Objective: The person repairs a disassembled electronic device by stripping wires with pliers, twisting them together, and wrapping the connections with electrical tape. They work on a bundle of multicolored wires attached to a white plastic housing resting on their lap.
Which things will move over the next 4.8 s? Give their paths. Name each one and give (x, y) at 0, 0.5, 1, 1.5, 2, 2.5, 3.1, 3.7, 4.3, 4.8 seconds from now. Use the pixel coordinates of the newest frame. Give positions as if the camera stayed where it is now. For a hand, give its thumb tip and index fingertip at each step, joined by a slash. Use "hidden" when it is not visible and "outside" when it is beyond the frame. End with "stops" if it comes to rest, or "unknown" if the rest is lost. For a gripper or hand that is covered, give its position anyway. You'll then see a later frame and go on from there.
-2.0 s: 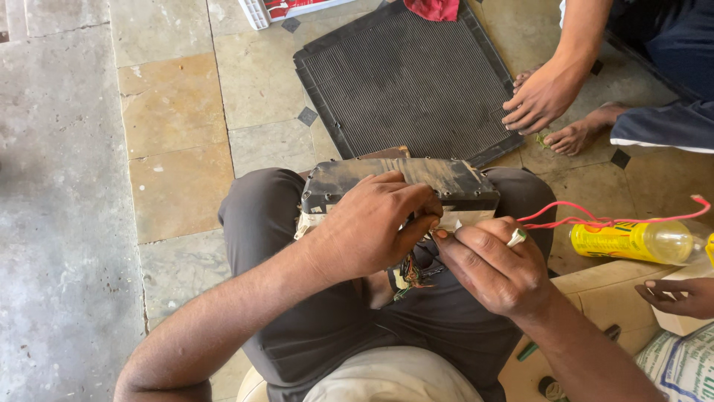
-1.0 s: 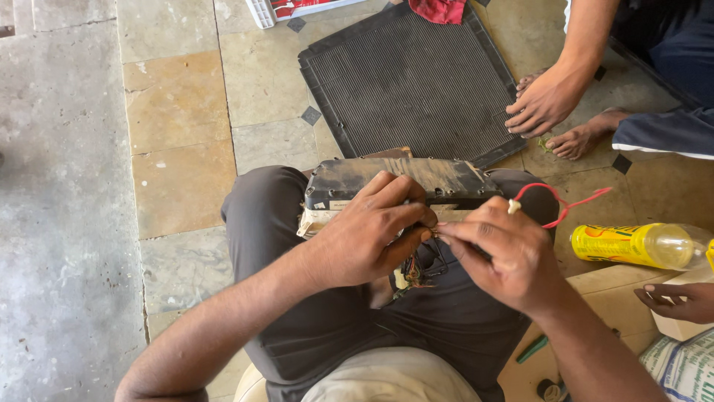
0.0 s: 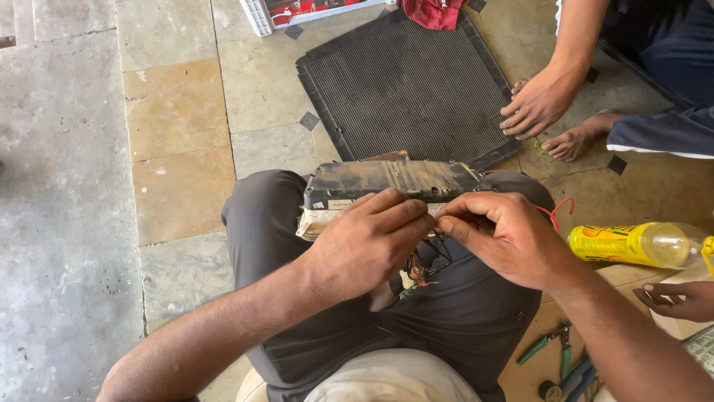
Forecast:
red wire: (552, 214) (597, 171) (562, 190) (584, 190) (582, 190) (571, 186) (557, 203) (555, 198) (552, 211) (596, 210)
left hand: (415, 248)/(433, 218) (426, 220)/(429, 208) (423, 217)/(428, 208) (422, 239)/(427, 218) (423, 235)/(424, 220) (422, 239)/(424, 220) (413, 247)/(418, 217) (421, 239)/(424, 226) (428, 216)/(425, 203) (431, 207)/(427, 200)

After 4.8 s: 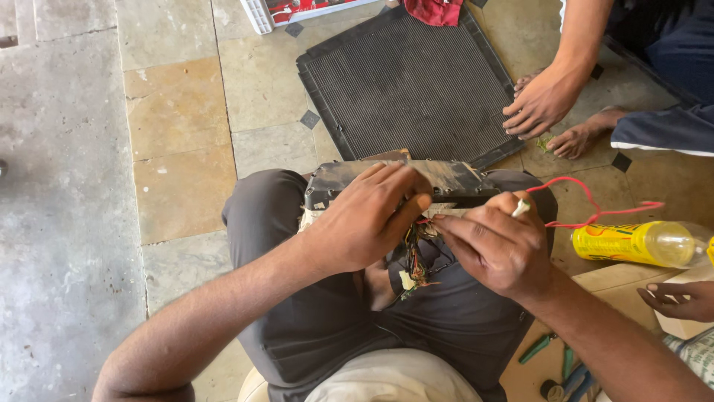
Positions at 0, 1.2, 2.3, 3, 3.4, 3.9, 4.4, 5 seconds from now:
red wire: (595, 211) (566, 202) (540, 194) (562, 206) (568, 206) (557, 200) (558, 202) (465, 224)
left hand: (428, 209)/(424, 202) (426, 240)/(427, 222) (426, 234)/(426, 222) (425, 228)/(425, 215) (425, 240)/(425, 226) (422, 237)/(424, 223) (425, 236)/(421, 221) (423, 236)/(431, 218)
right hand: (440, 228)/(439, 219) (438, 236)/(442, 222) (448, 243)/(443, 225) (441, 246)/(447, 239) (446, 233)/(444, 218) (443, 232)/(439, 215) (444, 227)/(438, 212) (441, 230)/(432, 228)

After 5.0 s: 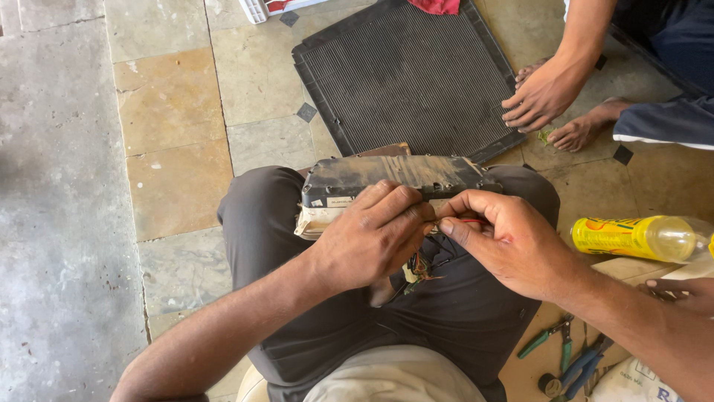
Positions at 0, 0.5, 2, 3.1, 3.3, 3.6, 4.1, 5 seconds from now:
red wire: (469, 221) (555, 202) (510, 153) (455, 165) (443, 166) (466, 182) stops
black electrical tape roll: (550, 385) (550, 385) (550, 385) (550, 385) (550, 385) (564, 375) (423, 257) (401, 289)
bundle of multicolored wires: (417, 265) (420, 266) (425, 261) (445, 263) (443, 261) (468, 274) (414, 241) (414, 241)
left hand: (426, 234)/(434, 216) (434, 225)/(438, 212) (427, 231)/(421, 208) (427, 214)/(425, 202) (425, 212)/(421, 201) (435, 220)/(429, 192) (408, 300)/(389, 224) (407, 309)/(401, 258)
right hand: (443, 228)/(434, 225) (448, 228)/(456, 221) (502, 181)/(496, 172) (584, 318)/(595, 321) (544, 382)/(561, 379) (547, 375)/(549, 368) (419, 281)/(423, 259) (409, 313)/(413, 298)

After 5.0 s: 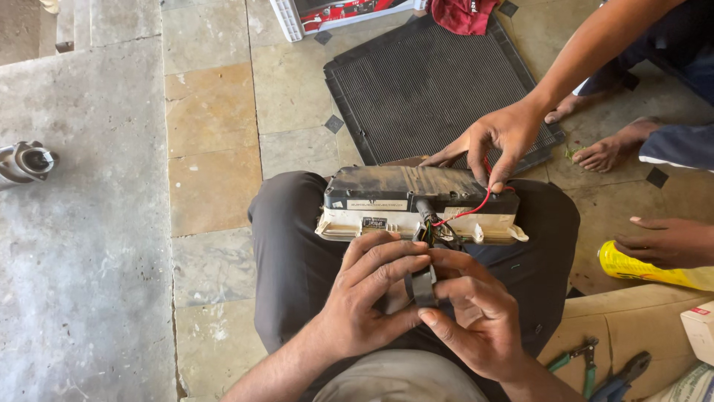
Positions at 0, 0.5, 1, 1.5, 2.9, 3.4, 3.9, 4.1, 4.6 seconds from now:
black electrical tape roll: (422, 286) (420, 293) (428, 283) (448, 285) (448, 299) (469, 274) (474, 283) (499, 276) (468, 292)
bundle of multicolored wires: (435, 234) (435, 234) (435, 234) (435, 234) (435, 234) (435, 234) (445, 237) (438, 267) (418, 264)
left hand: (425, 311)/(423, 259) (421, 307)/(419, 267) (421, 308)/(424, 260) (429, 287)/(439, 264) (421, 307)/(415, 294) (444, 286)/(443, 265) (440, 279)/(432, 261) (440, 269)/(433, 249) (436, 247)/(445, 223)
right hand: (428, 315)/(432, 300) (428, 322)/(421, 308) (436, 313)/(435, 298) (445, 310)/(448, 287) (446, 328)/(451, 313) (468, 303)/(470, 295) (464, 290)/(463, 264) (473, 268)/(473, 260) (455, 286)/(453, 280)

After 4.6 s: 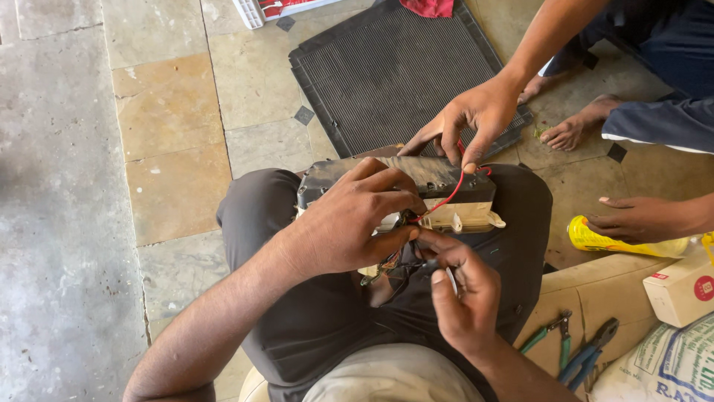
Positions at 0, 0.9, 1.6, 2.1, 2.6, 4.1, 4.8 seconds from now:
red wire: (460, 182) (454, 177) (458, 170) (456, 167) (455, 171) (481, 189) (467, 184)
black electrical tape roll: (448, 279) (446, 221) (447, 218) (449, 223) (448, 232) (433, 193) (420, 182)
bundle of multicolored wires: (396, 257) (402, 236) (406, 263) (404, 257) (405, 267) (410, 259) (413, 259)
left hand: (414, 236)/(422, 211) (417, 234)/(416, 180) (419, 229)/(411, 194) (403, 216)/(412, 189) (414, 228)/(416, 214) (417, 207)/(408, 166) (416, 218)/(398, 146)
right hand: (435, 273)/(433, 267) (432, 213)/(433, 192) (430, 211)/(442, 169) (426, 218)/(438, 171) (426, 226)/(435, 177) (441, 219)/(435, 200) (427, 205)/(427, 186)

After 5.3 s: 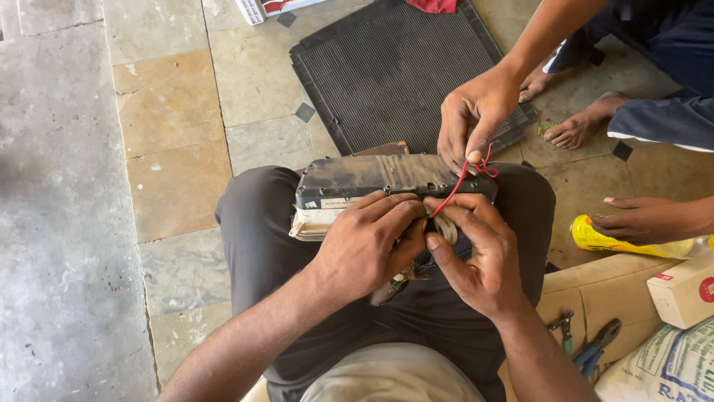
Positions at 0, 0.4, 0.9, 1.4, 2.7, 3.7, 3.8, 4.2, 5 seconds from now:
red wire: (460, 181) (461, 180) (465, 184) (462, 176) (467, 182) (476, 183) (478, 185) (473, 188) (466, 191)
black electrical tape roll: (444, 230) (443, 241) (442, 244) (417, 187) (447, 227) (451, 209) (449, 208) (435, 194) (445, 243)
bundle of multicolored wires: (408, 272) (403, 271) (406, 268) (405, 260) (409, 266) (411, 265) (411, 268) (410, 269) (419, 258)
left hand: (425, 239)/(421, 212) (421, 231)/(418, 211) (418, 240)/(419, 216) (427, 220)/(409, 153) (426, 228)/(426, 208) (439, 235)/(421, 211) (439, 233)/(420, 211) (426, 205)/(411, 213) (432, 232)/(433, 222)
right hand: (428, 235)/(433, 202) (420, 248)/(433, 221) (462, 236)/(434, 227) (455, 216)/(437, 199) (435, 237)/(443, 199) (489, 213)/(457, 196) (484, 217)/(452, 200) (438, 224)/(442, 200) (437, 247)/(441, 227)

